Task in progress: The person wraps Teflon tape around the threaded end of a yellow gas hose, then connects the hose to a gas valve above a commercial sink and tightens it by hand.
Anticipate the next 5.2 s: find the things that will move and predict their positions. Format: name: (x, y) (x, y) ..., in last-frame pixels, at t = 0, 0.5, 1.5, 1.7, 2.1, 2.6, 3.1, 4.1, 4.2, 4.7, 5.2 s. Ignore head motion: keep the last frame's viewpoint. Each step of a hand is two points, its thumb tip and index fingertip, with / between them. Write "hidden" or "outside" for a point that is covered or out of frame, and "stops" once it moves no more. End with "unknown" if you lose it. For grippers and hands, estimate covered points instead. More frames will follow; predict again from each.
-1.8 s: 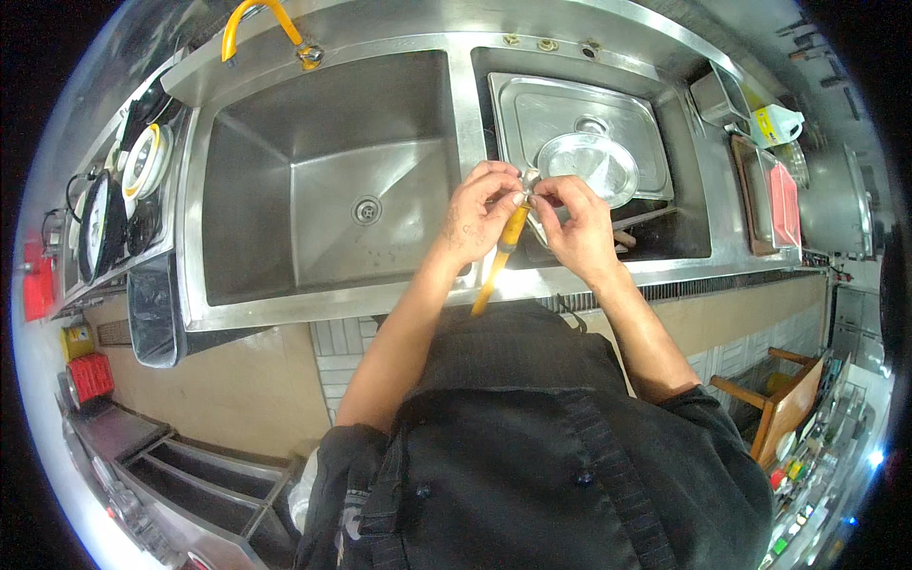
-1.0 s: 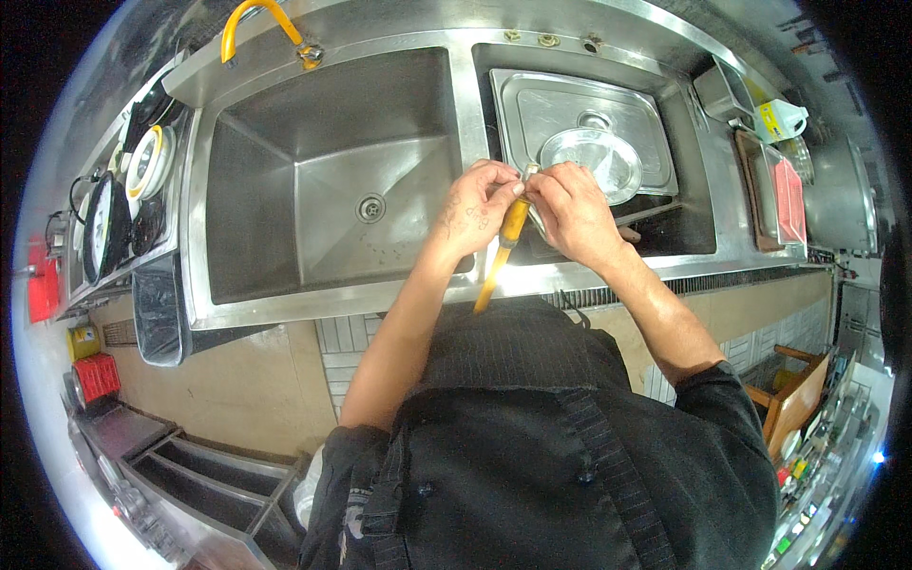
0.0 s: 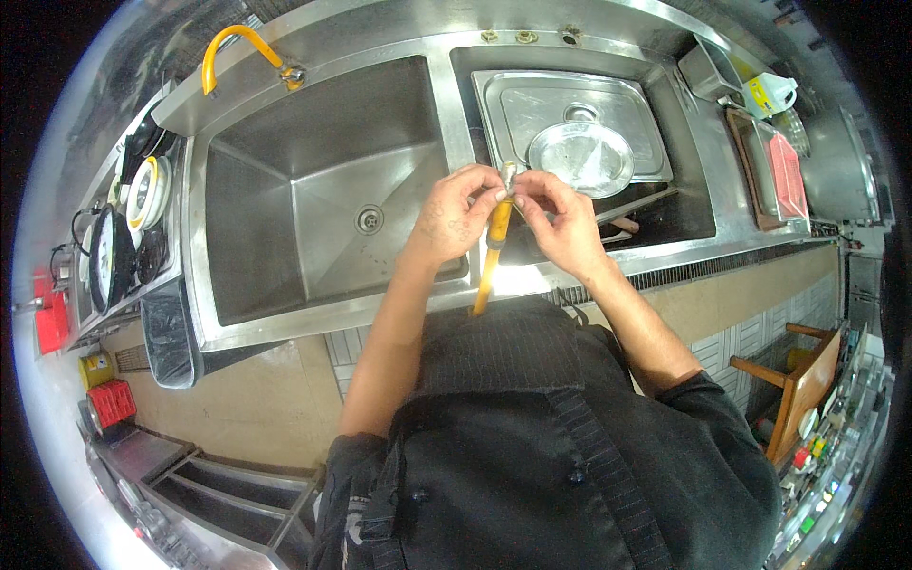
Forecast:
yellow gooseneck faucet: (490, 265) (487, 265) (485, 268) (484, 267) (482, 270) (478, 272) (476, 274) (480, 284) (479, 277) (491, 274) (509, 268)
white Teflon tape: (509, 194) (504, 193) (500, 194) (498, 199) (496, 209) (493, 209) (490, 208) (492, 223) (492, 216) (514, 222) (526, 226)
left hand: (499, 192)/(501, 191) (497, 190)/(499, 191) (490, 192)/(489, 187) (490, 201)/(490, 196) (486, 221)/(487, 205) (479, 222)/(483, 204) (478, 225)/(469, 184) (489, 236)/(486, 206) (492, 232)/(491, 202) (516, 231)/(508, 199) (530, 225)/(523, 196)
right hand: (523, 200)/(519, 182) (512, 201)/(508, 197) (506, 198)/(503, 202) (503, 206)/(503, 206) (504, 214)/(504, 210) (508, 208)/(504, 204) (502, 211)/(503, 208) (509, 232)/(511, 219) (505, 230)/(512, 221) (520, 238)/(526, 242) (530, 246)/(532, 246)

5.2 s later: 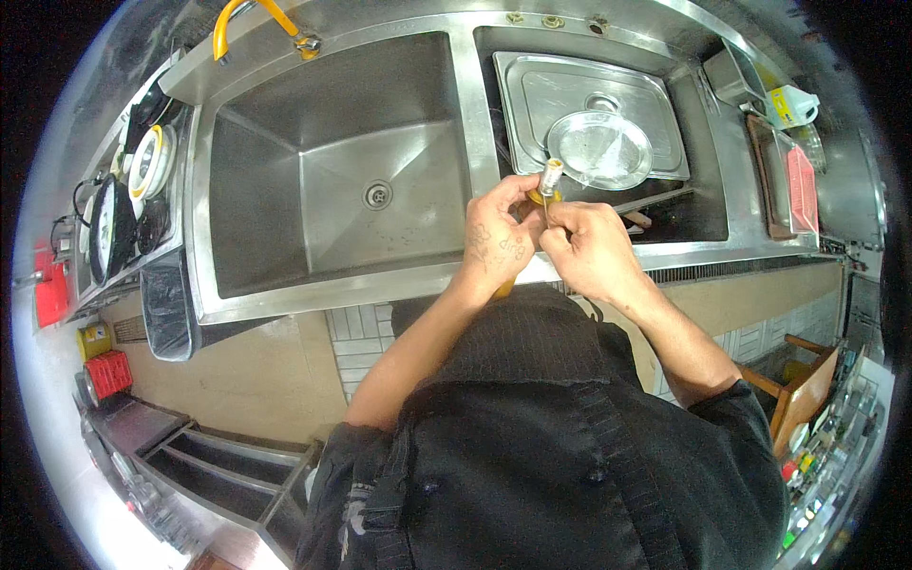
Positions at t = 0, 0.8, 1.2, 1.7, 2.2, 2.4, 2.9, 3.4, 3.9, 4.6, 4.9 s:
yellow gooseneck faucet: (524, 254) (551, 256) (553, 254) (567, 255) (569, 259) (570, 255) (572, 252) (573, 250) (575, 255) (572, 262) (586, 256)
white Teflon tape: (546, 212) (572, 217) (572, 215) (583, 220) (587, 222) (592, 227) (599, 216) (598, 207) (598, 201) (612, 246) (626, 227)
left hand: (549, 212)/(544, 182) (583, 215)/(573, 191) (586, 218)/(573, 191) (606, 220)/(574, 204) (611, 230)/(581, 204) (604, 223)/(581, 194) (582, 219)/(584, 202) (580, 216)/(581, 205) (590, 228)/(593, 215) (594, 241)/(610, 197) (597, 233)/(614, 197)
right hand: (550, 233)/(550, 233) (568, 240)/(566, 241) (573, 240)/(568, 240) (583, 252)/(590, 260) (582, 257)/(590, 261) (600, 255)/(608, 256) (613, 230)/(616, 233) (612, 211)/(609, 208) (607, 192)/(600, 186) (616, 248)/(614, 243) (632, 231)/(624, 228)

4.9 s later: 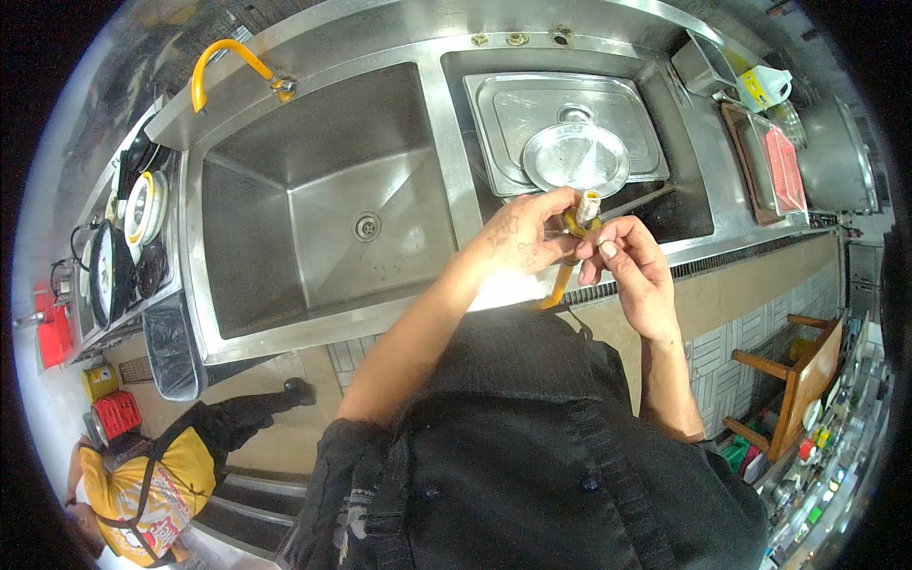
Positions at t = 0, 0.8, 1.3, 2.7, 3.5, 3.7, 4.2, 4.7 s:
yellow gooseneck faucet: (566, 272) (620, 268) (638, 294) (630, 270) (657, 242) (673, 237) (676, 231) (667, 235)
white Teflon tape: (598, 241) (648, 268) (660, 300) hidden hidden hidden hidden hidden
left hand: (574, 249)/(587, 211) (626, 275)/(637, 246) (640, 302)/(656, 278) (484, 273)/(477, 254) (364, 435)/(371, 427) (356, 434)/(360, 442) (368, 429)/(359, 430) (529, 319)/(541, 289)
right hand: (604, 244)/(596, 242) (652, 274)/(648, 270) (663, 308)/(659, 301) (621, 302)/(620, 305) (623, 242)/(648, 261) (643, 241)/(668, 253) (664, 251)/(674, 250) (657, 256)/(667, 252)

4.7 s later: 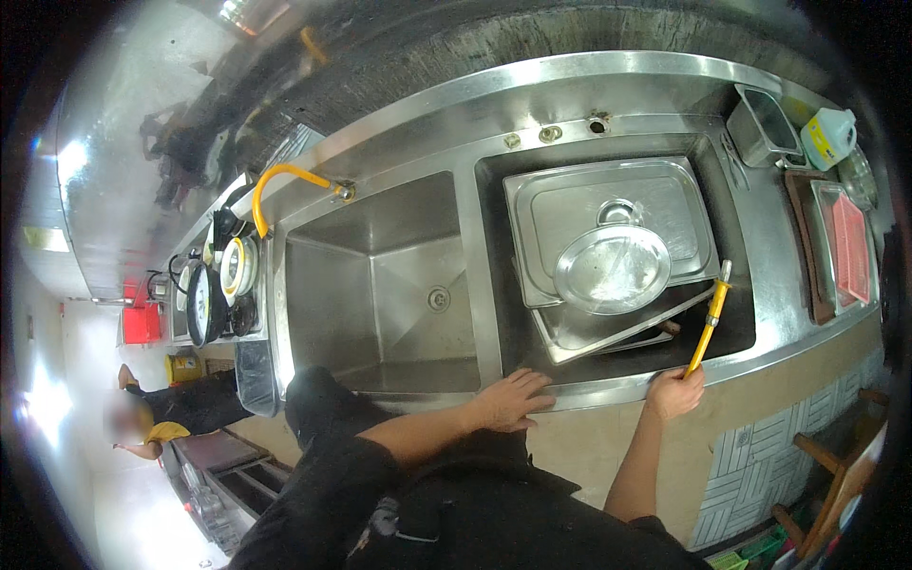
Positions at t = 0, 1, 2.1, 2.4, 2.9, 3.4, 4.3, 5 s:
yellow gooseneck faucet: (703, 346) (700, 351) (698, 381) (671, 516) outside hidden hidden (823, 173)
left hand: (537, 423)/(553, 398) (509, 90)/(493, 60) (525, 96)/(514, 96) (525, 99)/(516, 102) (526, 101)/(519, 103) (514, 106)/(510, 101) (521, 106)/(508, 111) (532, 138)/(535, 129)
right hand: (687, 368)/(700, 365) (680, 377)/(697, 370) (680, 409)/(685, 415) (637, 538)/(647, 547) outside unknown

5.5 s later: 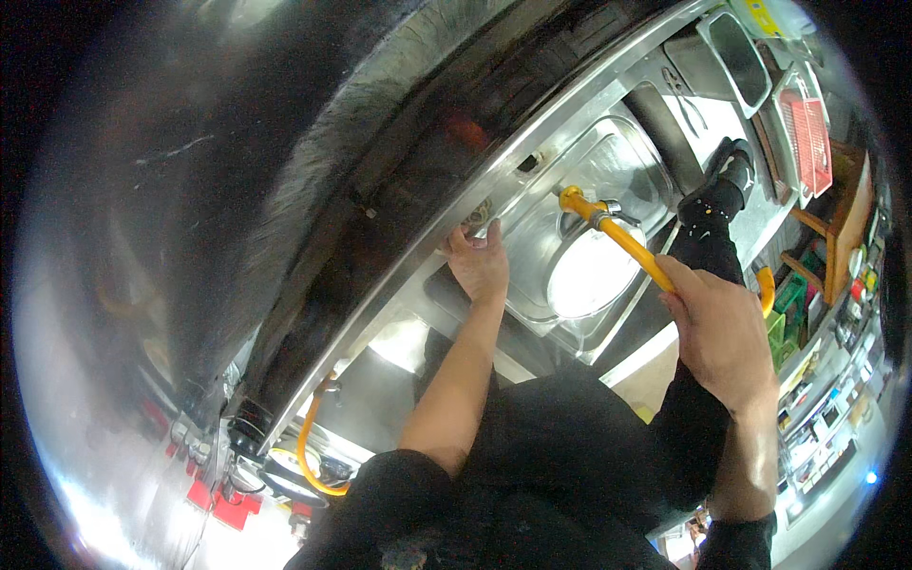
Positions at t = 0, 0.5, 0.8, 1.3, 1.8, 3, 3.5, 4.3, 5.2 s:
yellow gooseneck faucet: (648, 262) (663, 260) (706, 251) (715, 253) (677, 260) (657, 267) (658, 265) (678, 255) (671, 257)
large brass nut: (477, 217) (476, 224) (571, 144) (568, 128) stops
small brass nut: hidden hidden hidden hidden (476, 230) (450, 250) (438, 259) stops
left hand: (496, 224)/(465, 221) (498, 228)/(468, 222) (585, 157)/(555, 138) (539, 183)/(511, 172) (487, 215)/(468, 213) (456, 226)/(457, 232) (491, 212)/(496, 212) (523, 169)/(528, 176) (527, 179)/(517, 185)
right hand: (674, 302)/(666, 265) (702, 308)/(691, 264) (740, 296)/(733, 255) (746, 296)/(741, 254) (715, 303)/(705, 261) (694, 300)/(683, 258) (691, 298)/(683, 257) (713, 294)/(705, 253) (706, 296)/(699, 254)

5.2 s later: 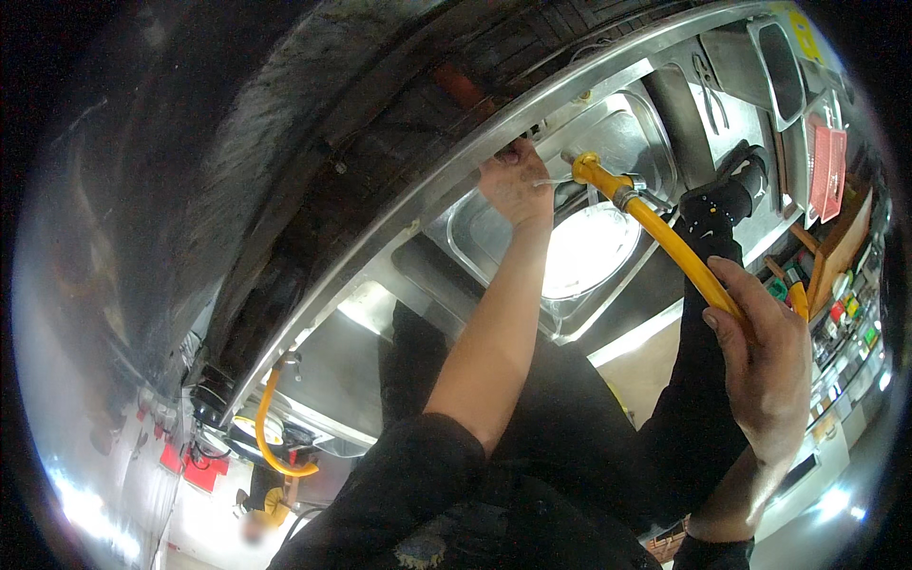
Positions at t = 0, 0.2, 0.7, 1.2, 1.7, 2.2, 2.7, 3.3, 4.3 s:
yellow gooseneck faucet: (690, 264) (686, 265) (679, 268) (670, 262) (638, 272) (653, 223) (650, 215) (649, 210) (621, 217)
thin round washer: (519, 148) (520, 148) (548, 156) (558, 157) hidden hidden hidden hidden hidden
left hand: (524, 141)/(511, 146) (518, 150)/(506, 153) (539, 160)/(536, 149) (561, 168)/(557, 152) (539, 155)/(539, 145) (525, 131)/(528, 127) (520, 127)/(520, 121) (521, 138)/(525, 136) (538, 146)/(513, 126)
right hand: (721, 316)/(721, 267) (716, 317)/(717, 267) (712, 327)/(714, 278) (693, 308)/(689, 266) (737, 273)/(761, 233) (725, 271)/(749, 205) (701, 266)/(715, 215) (668, 265)/(678, 223) (636, 285)/(645, 241)

